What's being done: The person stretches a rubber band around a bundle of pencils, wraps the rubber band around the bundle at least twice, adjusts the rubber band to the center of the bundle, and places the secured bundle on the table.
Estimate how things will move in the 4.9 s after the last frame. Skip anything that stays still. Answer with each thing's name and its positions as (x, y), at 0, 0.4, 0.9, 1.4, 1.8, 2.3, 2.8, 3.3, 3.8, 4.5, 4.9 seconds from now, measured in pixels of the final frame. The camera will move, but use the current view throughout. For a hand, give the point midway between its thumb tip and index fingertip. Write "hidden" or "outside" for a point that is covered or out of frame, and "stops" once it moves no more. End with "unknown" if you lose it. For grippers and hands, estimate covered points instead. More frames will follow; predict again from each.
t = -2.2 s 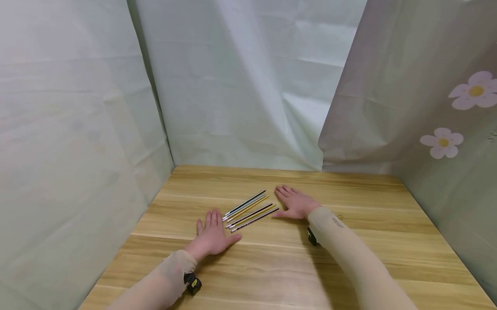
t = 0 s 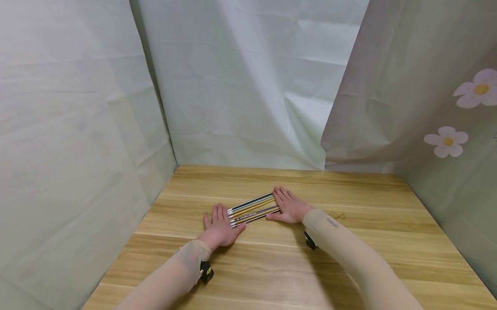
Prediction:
bundle of pencils: (254, 210) (256, 211) (261, 216) stops
right hand: (263, 204) (265, 208) (273, 217) (276, 218) (274, 215) (266, 216) (262, 216) (259, 216) (259, 219) stops

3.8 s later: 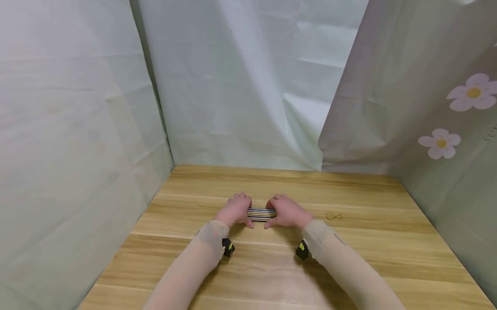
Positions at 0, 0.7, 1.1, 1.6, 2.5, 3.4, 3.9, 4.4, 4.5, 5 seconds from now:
bundle of pencils: (261, 215) (261, 215) (261, 217) (261, 218) (261, 218) (261, 219) (260, 218) (262, 216) (263, 213) (266, 201)
left hand: (243, 219) (243, 219) (243, 221) (243, 222) (243, 223) (243, 225) (243, 225) (244, 219) (245, 217) (251, 206)
right hand: (257, 219) (258, 220) (258, 222) (258, 222) (259, 224) (260, 225) (259, 225) (261, 221) (262, 218) (265, 204)

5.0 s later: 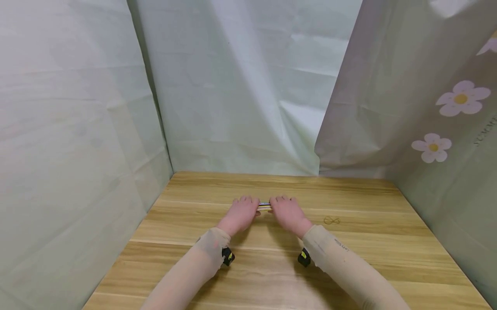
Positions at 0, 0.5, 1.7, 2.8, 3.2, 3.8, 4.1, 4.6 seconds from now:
right hand: (263, 209) (264, 208) (279, 205) (283, 204) (280, 207) (277, 211) stops

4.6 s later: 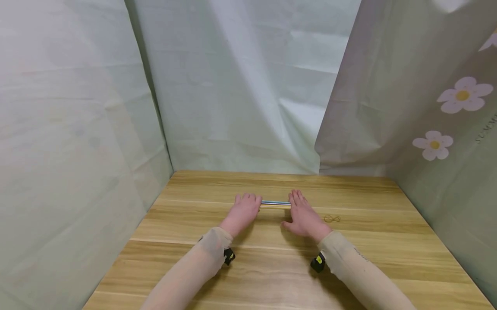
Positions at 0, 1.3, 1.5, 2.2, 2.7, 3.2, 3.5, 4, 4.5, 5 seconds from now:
yellow rubber band: (332, 218) (332, 218) (332, 218) (332, 218) (330, 217) (328, 217) (328, 215) (316, 210) (300, 209) (296, 207)
left hand: (249, 207) (247, 208) (245, 208) (244, 211) (246, 212) (246, 213) (247, 213) (254, 213) stops
right hand: (277, 209) (286, 208) (294, 209) (327, 214) (326, 217) (320, 218) (319, 215) (306, 205) (290, 203) (288, 201)

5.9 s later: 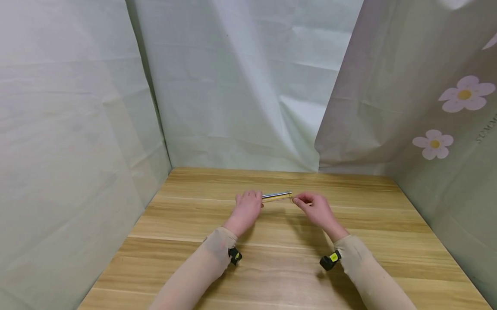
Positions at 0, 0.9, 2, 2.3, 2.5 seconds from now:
bundle of pencils: (269, 197) (272, 193) (270, 191) (264, 188) (264, 184)
yellow rubber band: (291, 197) (289, 195) (274, 205) (274, 193) (276, 185)
left hand: (252, 204) (259, 203) (255, 203) (252, 199) (253, 194)
right hand: (286, 200) (280, 204) (261, 218) (267, 195) (272, 187)

